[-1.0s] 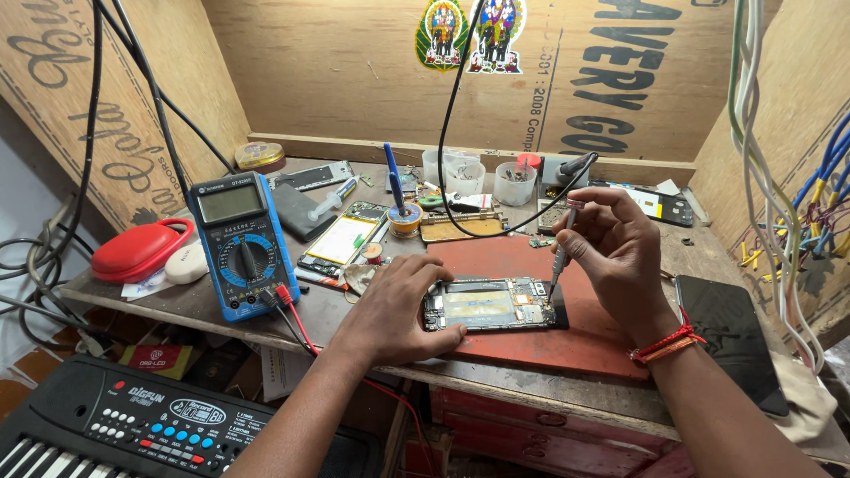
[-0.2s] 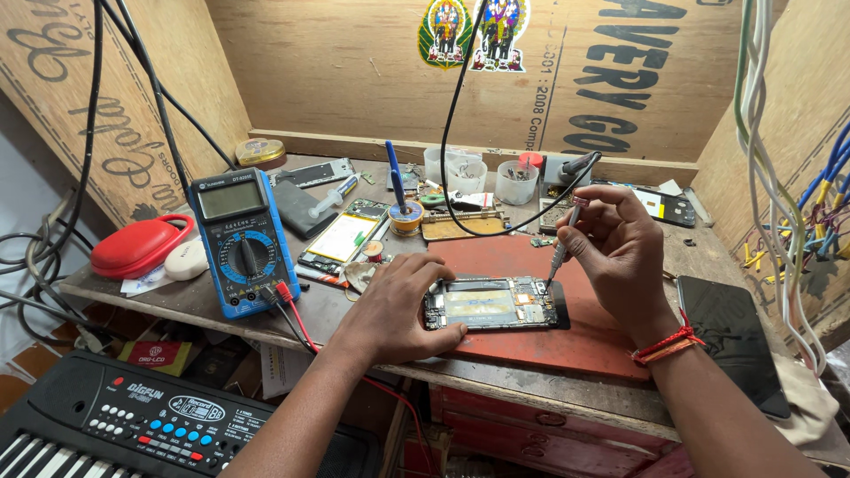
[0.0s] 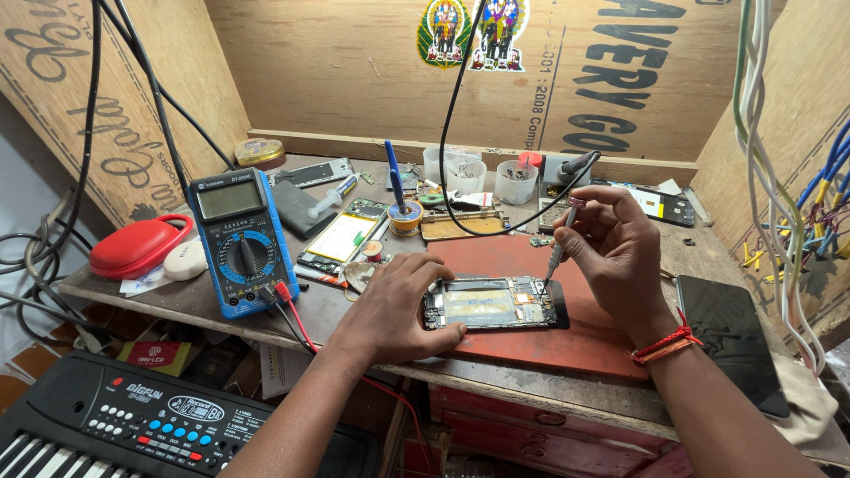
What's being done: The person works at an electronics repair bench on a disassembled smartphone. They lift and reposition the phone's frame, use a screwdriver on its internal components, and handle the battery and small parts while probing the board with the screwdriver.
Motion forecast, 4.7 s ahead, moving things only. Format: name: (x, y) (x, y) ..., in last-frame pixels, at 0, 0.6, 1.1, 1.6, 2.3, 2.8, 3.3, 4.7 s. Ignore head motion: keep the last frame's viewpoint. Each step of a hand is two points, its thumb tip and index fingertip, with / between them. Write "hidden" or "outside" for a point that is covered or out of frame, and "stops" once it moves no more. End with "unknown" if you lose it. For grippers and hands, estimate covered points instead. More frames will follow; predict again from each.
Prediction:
right hand: (560, 232)/(572, 197) (553, 240)/(571, 201) (549, 248)/(565, 203) (548, 253)/(557, 202) (549, 254)/(556, 202) (553, 249)/(558, 199) stops

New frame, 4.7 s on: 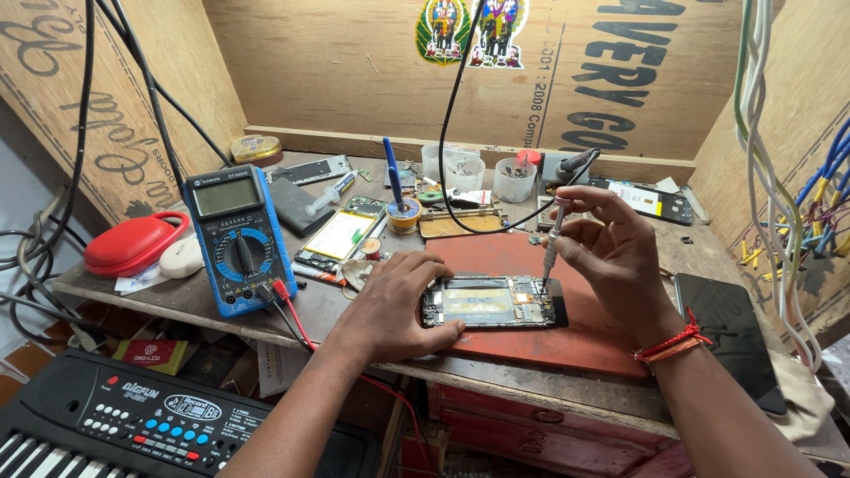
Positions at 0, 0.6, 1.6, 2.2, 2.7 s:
small grey precision screwdriver with pink cap: (554, 242) (556, 240) (607, 219) (604, 221) (597, 216)
right hand: (554, 246)/(559, 196) (553, 242)/(562, 191) (614, 205)/(635, 177) (600, 211)/(623, 181) (586, 217)/(591, 214)

